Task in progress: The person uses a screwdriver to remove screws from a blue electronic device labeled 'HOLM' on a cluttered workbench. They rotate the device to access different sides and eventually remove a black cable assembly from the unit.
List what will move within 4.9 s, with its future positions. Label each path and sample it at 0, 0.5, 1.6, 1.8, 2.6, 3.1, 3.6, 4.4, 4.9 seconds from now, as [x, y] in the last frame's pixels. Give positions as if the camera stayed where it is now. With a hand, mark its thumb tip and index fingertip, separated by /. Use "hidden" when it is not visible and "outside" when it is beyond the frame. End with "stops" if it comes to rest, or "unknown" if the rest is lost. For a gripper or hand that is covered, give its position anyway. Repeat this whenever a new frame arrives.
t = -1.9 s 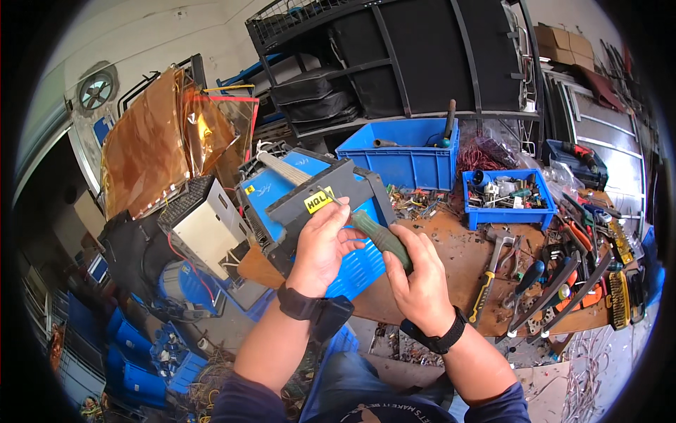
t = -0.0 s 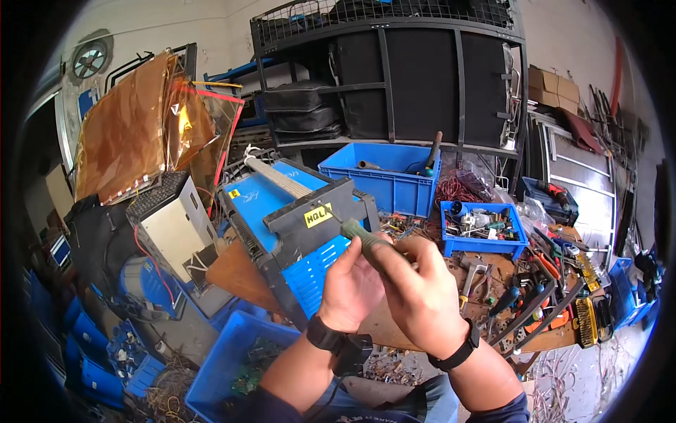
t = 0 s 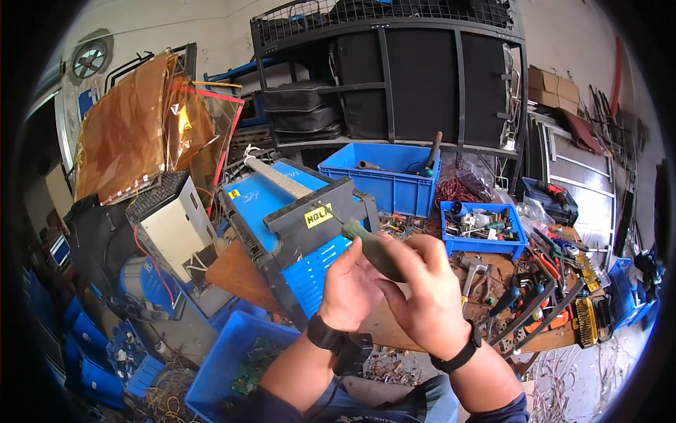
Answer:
olive-green handled screwdriver: [362, 236] [358, 237] [360, 242] [364, 243] [358, 243] [355, 242] [363, 250] [393, 313] [346, 335]
left hand: [349, 240]/[382, 234] [343, 241]/[381, 238] [352, 247]/[388, 242] [354, 245]/[391, 236] [344, 252]/[382, 241] [341, 249]/[375, 241] [361, 256]/[395, 237] [405, 327]/[411, 316] [350, 339]/[362, 340]
right hand: [389, 276]/[393, 242] [393, 285]/[378, 252] [388, 291]/[382, 266] [383, 289]/[399, 250] [383, 291]/[377, 255] [382, 293]/[370, 255] [385, 292]/[395, 254] [397, 343]/[408, 322] [406, 366]/[418, 344]

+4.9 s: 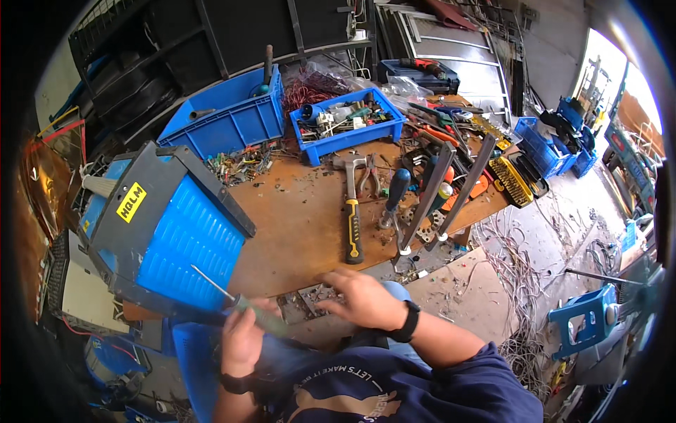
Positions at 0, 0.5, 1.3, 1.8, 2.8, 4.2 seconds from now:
olive-green handled screwdriver: [244, 306] [262, 339] hidden hidden [211, 224] [181, 203]
left hand: [249, 308]/[264, 300] [272, 349]/[269, 346] [263, 358]/[260, 353] [267, 360]/[266, 356] [121, 289]/[104, 252] [132, 205]/[115, 196]
right hand: [323, 306]/[321, 276] [362, 303]/[361, 286] [356, 302]/[356, 288] [366, 293]/[367, 281] [249, 256]/[261, 212] [208, 229]/[217, 189]

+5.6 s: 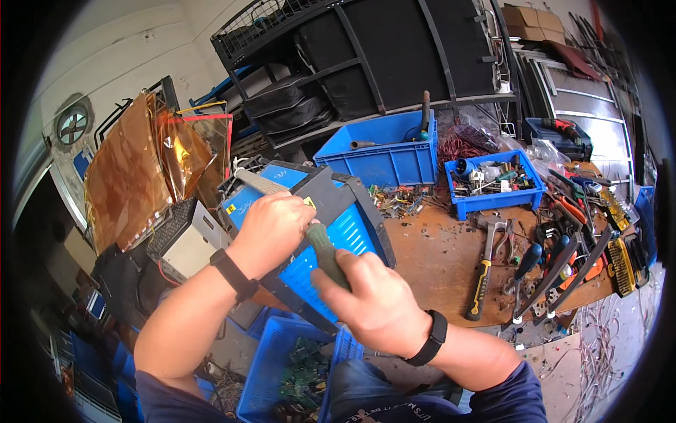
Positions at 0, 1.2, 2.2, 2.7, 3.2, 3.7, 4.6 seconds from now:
olive-green handled screwdriver: [321, 242] [372, 328] [359, 342] [359, 344] [359, 346] [362, 348] [372, 346]
left hand: [311, 224]/[305, 221] [387, 345]/[408, 341] [375, 371]/[372, 371] [372, 373]/[370, 372] [373, 373]/[370, 373] [376, 372]/[374, 373] [378, 361]/[378, 365]
right hand: [340, 300]/[316, 275] [428, 390]/[436, 365] [563, 277]/[574, 257] [557, 270]/[571, 257] [579, 258]/[588, 241] [582, 249]/[589, 229] unknown

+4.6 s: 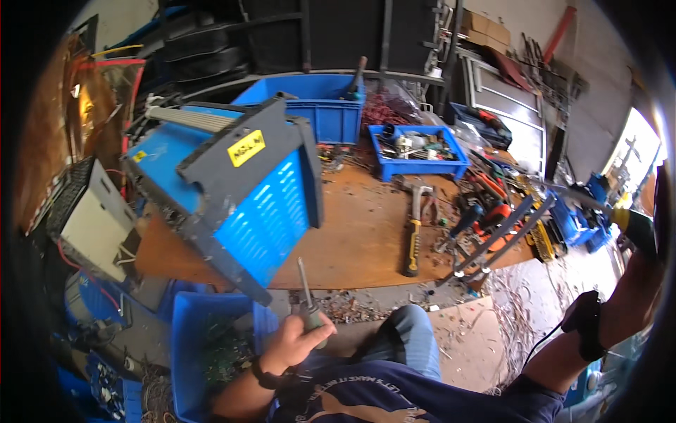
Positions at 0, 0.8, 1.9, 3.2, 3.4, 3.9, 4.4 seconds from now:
olive-green handled screwdriver: [311, 313] [280, 314] [285, 315] [94, 239] [108, 147] [127, 105] [251, 14]
teal and yellow screwdriver: hidden [339, 116] [330, 95] [289, 65] [316, 68] [299, 53] [282, 23]
left hand: [322, 328]/[323, 333] [302, 325]/[304, 330] [306, 326]/[308, 332] [140, 264]/[187, 256] [135, 155]/[179, 171] [153, 107]/[182, 130] [273, 22]/[279, 56]

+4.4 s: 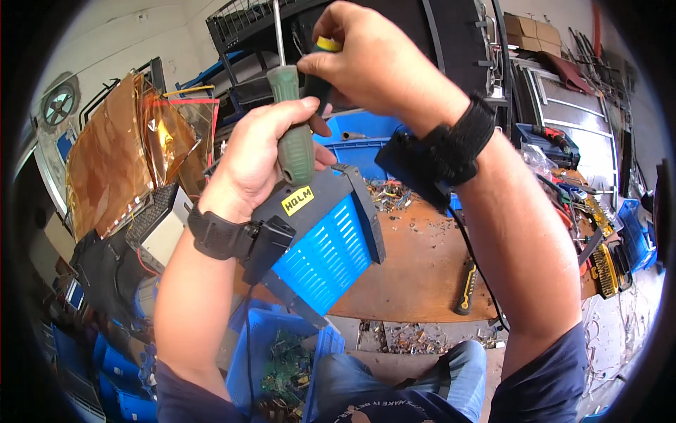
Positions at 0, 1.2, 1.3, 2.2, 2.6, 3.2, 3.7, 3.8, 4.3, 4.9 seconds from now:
olive-green handled screwdriver: [285, 90] [474, 184] [473, 186] [449, 202] [417, 260] [417, 267] [400, 268] [385, 260] [355, 226] [352, 225]
teal and yellow screwdriver: [317, 90] [383, 244] [388, 254] [215, 175] [251, 146] [258, 172] [257, 182] [253, 177] [245, 158] [242, 159]
left hand: [303, 96]/[321, 122] [399, 274]/[392, 279] [399, 280]/[392, 287] [256, 176]/[251, 173] [286, 155]/[275, 137] [291, 188]/[279, 162] [289, 198]/[281, 174] [287, 192]/[278, 168] [278, 173]/[269, 151] [277, 174]/[267, 150]
right hand: [307, 65]/[325, 42] [430, 241]/[439, 217] [426, 241]/[434, 218] [426, 260]/[441, 234] [418, 295]/[430, 278] [420, 301]/[427, 284] [408, 304]/[417, 281] [397, 296]/[407, 268] [370, 261]/[382, 229] [367, 260]/[378, 234]

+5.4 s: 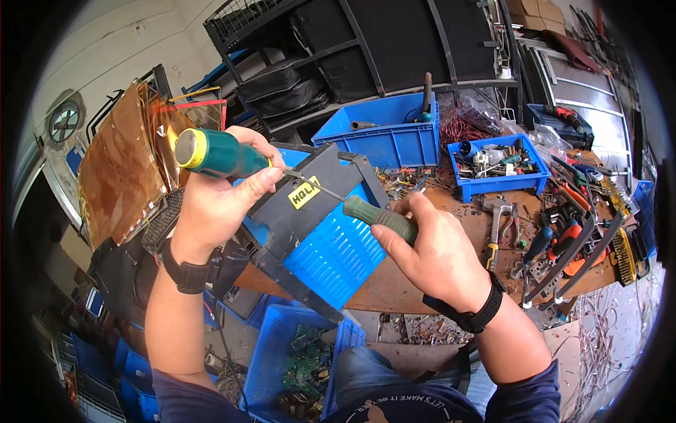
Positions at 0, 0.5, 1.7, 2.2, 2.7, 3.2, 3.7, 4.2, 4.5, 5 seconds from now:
olive-green handled screwdriver: [362, 209] [358, 206] [348, 201] [353, 199] [355, 205] [358, 212] [366, 212] [378, 218] stops
teal and yellow screwdriver: [243, 160] [240, 158] [235, 156] [231, 155] [218, 144] [216, 148] [208, 146] [184, 252] [275, 214] [296, 191]
left hand: [280, 173]/[269, 154] [276, 168]/[267, 152] [271, 167]/[261, 147] [263, 160]/[254, 145] [234, 140]/[239, 140] [229, 142]/[236, 144] [225, 142]/[226, 134] [181, 240]/[195, 230] [292, 207]/[289, 191] [315, 184]/[307, 174]
right hand: [381, 234]/[405, 216] [381, 240]/[395, 211] [370, 236]/[381, 188] [378, 233]/[391, 187] [378, 239]/[391, 193] [382, 251]/[385, 216] [391, 248]/[398, 215] [398, 247]/[409, 222] [398, 248]/[407, 224] [395, 253]/[406, 225]

